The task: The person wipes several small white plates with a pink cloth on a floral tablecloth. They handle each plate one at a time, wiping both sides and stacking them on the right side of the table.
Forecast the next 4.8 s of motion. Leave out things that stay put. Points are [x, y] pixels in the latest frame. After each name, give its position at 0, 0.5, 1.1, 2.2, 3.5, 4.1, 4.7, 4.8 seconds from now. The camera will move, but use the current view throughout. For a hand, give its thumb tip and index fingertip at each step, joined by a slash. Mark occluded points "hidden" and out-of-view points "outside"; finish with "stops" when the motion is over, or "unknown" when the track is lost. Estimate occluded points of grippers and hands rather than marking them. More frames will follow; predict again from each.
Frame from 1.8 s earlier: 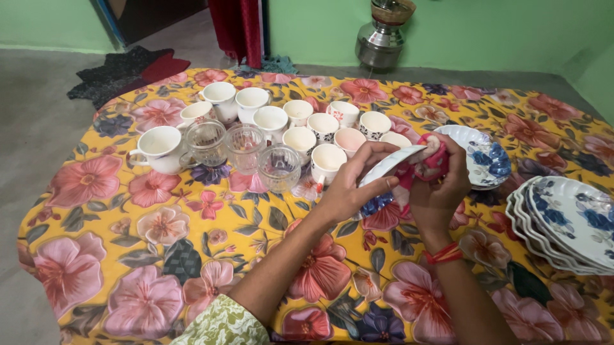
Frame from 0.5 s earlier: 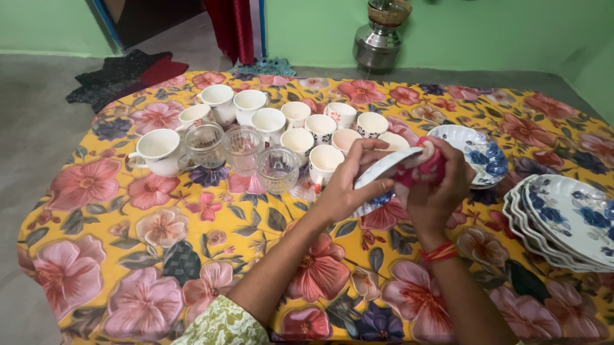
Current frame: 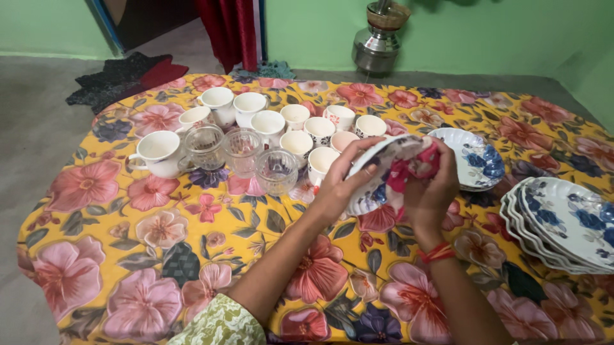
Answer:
small white plate with blue flowers: [382, 173] [372, 152] [381, 165] [371, 155] [383, 169] [372, 156] [376, 177] [375, 165]
pink cloth: [415, 164] [371, 170] [410, 154] [387, 163] [364, 176] [371, 169] [400, 154] [395, 156]
left hand: [375, 170]/[382, 141] [349, 143]/[358, 119] [371, 158]/[383, 127] [341, 144]/[358, 119] [359, 149]/[379, 141] [340, 145]/[358, 123] [363, 153]/[381, 135] [354, 147]/[372, 126]
right hand: [419, 161]/[432, 140] [378, 185]/[376, 167] [411, 162]/[410, 150] [391, 175]/[385, 158] [362, 187]/[364, 171] [383, 183]/[372, 167] [399, 166]/[404, 150] [397, 170]/[397, 151]

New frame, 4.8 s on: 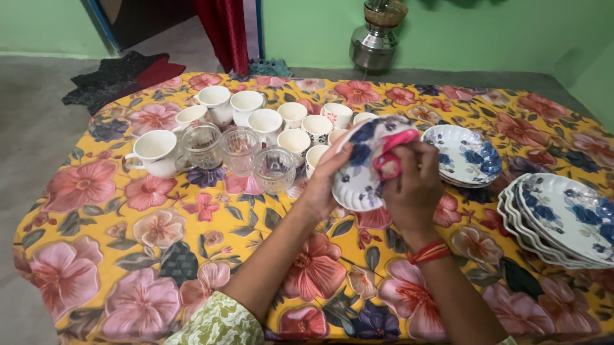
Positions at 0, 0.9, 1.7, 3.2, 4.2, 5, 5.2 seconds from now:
small white plate with blue flowers: [372, 162] [369, 154] [371, 155] [367, 152] [366, 151] [385, 134] [397, 138]
pink cloth: [392, 153] [369, 164] [368, 165] [378, 165] [383, 160] [415, 178] [405, 200]
left hand: [351, 144]/[369, 123] [339, 139]/[356, 118] [342, 142]/[356, 121] [348, 147]/[358, 115] [339, 142]/[352, 115] [338, 138]/[355, 106] [356, 148]/[346, 112]
right hand: [394, 167]/[394, 148] [370, 177]/[371, 158] [371, 180]/[371, 159] [390, 178]/[378, 163] [383, 177]/[386, 155] [394, 175]/[411, 165] [411, 188]/[418, 150]

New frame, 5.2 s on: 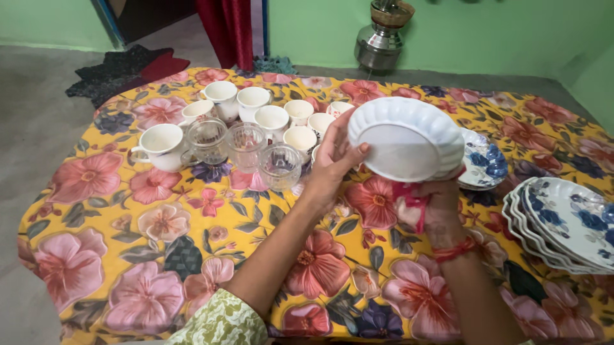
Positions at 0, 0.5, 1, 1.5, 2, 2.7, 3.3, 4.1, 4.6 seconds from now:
small white plate with blue flowers: [406, 139] [380, 138] [400, 160] [389, 152] [399, 174] [435, 168] [488, 149] [474, 147] [482, 153]
pink cloth: [411, 202] [443, 146] [388, 142] [414, 136] [396, 142] [509, 139] [547, 140] [465, 160] [465, 147]
left hand: [366, 148]/[355, 112] [350, 137]/[352, 134] [370, 157]/[385, 144] [355, 148]/[367, 144] [371, 161]/[385, 157] [401, 168]/[413, 164] [487, 161]/[493, 155] [446, 182]/[452, 172] [537, 210]/[554, 191]
right hand: [418, 190]/[426, 152] [419, 162]/[445, 150] [385, 168]/[395, 136] [399, 156]/[419, 127] [390, 167]/[393, 142] [503, 153]/[517, 132] [541, 160]/[553, 140] [468, 160]/[466, 149] [461, 159]/[474, 154]

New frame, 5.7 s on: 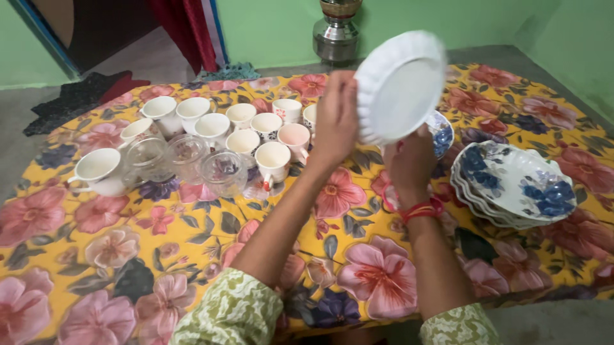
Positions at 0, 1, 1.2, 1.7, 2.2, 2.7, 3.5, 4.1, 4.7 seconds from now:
small white plate with blue flowers: [400, 88] [345, 176] [355, 158] [342, 174] [354, 159] [345, 164] [347, 163] [347, 161] [328, 172]
pink cloth: [391, 195] [351, 124] [369, 132] [342, 143] [370, 141] [351, 140] [365, 136] [374, 147] [331, 144]
left hand: [351, 82]/[357, 80] [354, 141]/[352, 147] [350, 142]/[352, 143] [345, 145]/[345, 150] [361, 151]/[354, 146] [353, 152]/[349, 150] [354, 153]/[351, 154] [338, 155]/[342, 159] [334, 153]/[342, 138]
right hand: [392, 139]/[395, 127] [351, 142]/[347, 115] [378, 133]/[374, 107] [351, 152]/[350, 117] [384, 134]/[376, 109] [362, 145]/[353, 118] [372, 140]/[365, 122] [387, 135]/[378, 120] [335, 155]/[329, 127]

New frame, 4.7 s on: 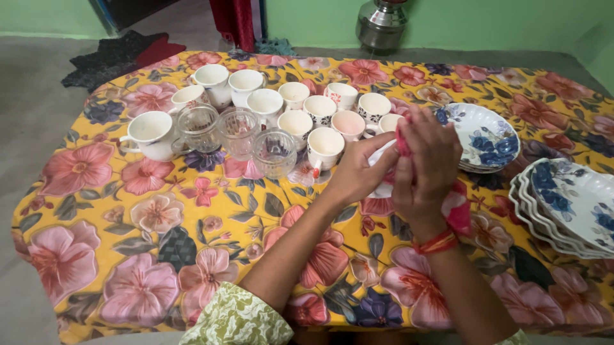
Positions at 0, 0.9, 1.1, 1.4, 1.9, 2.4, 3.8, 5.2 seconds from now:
small white plate with blue flowers: [388, 170] [402, 162] [406, 163] [393, 170] [405, 167] [399, 171] [415, 165] [403, 169]
pink cloth: [403, 142] [431, 144] [439, 146] [407, 157] [429, 150] [419, 157] [447, 149] [427, 156]
left hand: [397, 150]/[407, 135] [405, 149]/[409, 151] [403, 151]/[405, 154] [408, 159]/[417, 143] [421, 157]/[424, 152] [418, 164]/[423, 155] [413, 161]/[412, 161] [414, 165]/[408, 172]
right hand: [406, 154]/[403, 122] [452, 140]/[465, 107] [464, 135]/[458, 108] [414, 163]/[403, 133] [439, 144]/[428, 137] [423, 160]/[415, 141] [462, 140]/[440, 141] [432, 153]/[424, 139]

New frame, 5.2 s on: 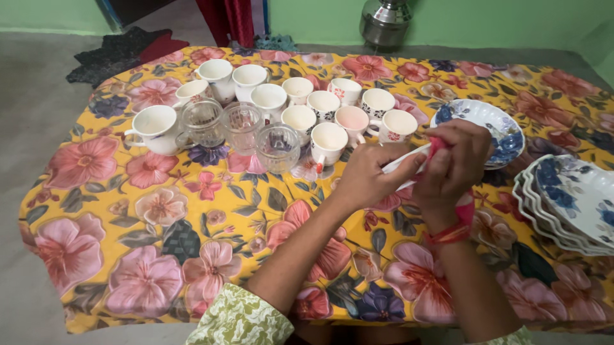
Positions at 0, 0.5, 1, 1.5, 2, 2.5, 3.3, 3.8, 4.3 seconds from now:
small white plate with blue flowers: [409, 164] [412, 160] [414, 158] [411, 162] [422, 159] [430, 162] [433, 158] [401, 162] [420, 158]
pink cloth: [434, 150] [446, 140] [447, 142] [441, 150] [452, 144] [454, 145] [456, 145] [416, 150] [442, 144]
left hand: [420, 160]/[413, 167] [411, 155]/[410, 155] [410, 153]/[409, 153] [421, 171]/[414, 152] [414, 157]/[413, 159] [427, 163]/[420, 163] [426, 158]/[422, 158] [418, 153]/[417, 156] [412, 147]/[408, 166]
right hand: [439, 147]/[430, 134] [452, 139]/[450, 125] [465, 136]/[446, 127] [448, 147]/[443, 133] [467, 135]/[448, 131] [469, 138]/[450, 133] [478, 137]/[452, 134] [421, 152]/[414, 137] [449, 138]/[440, 131]

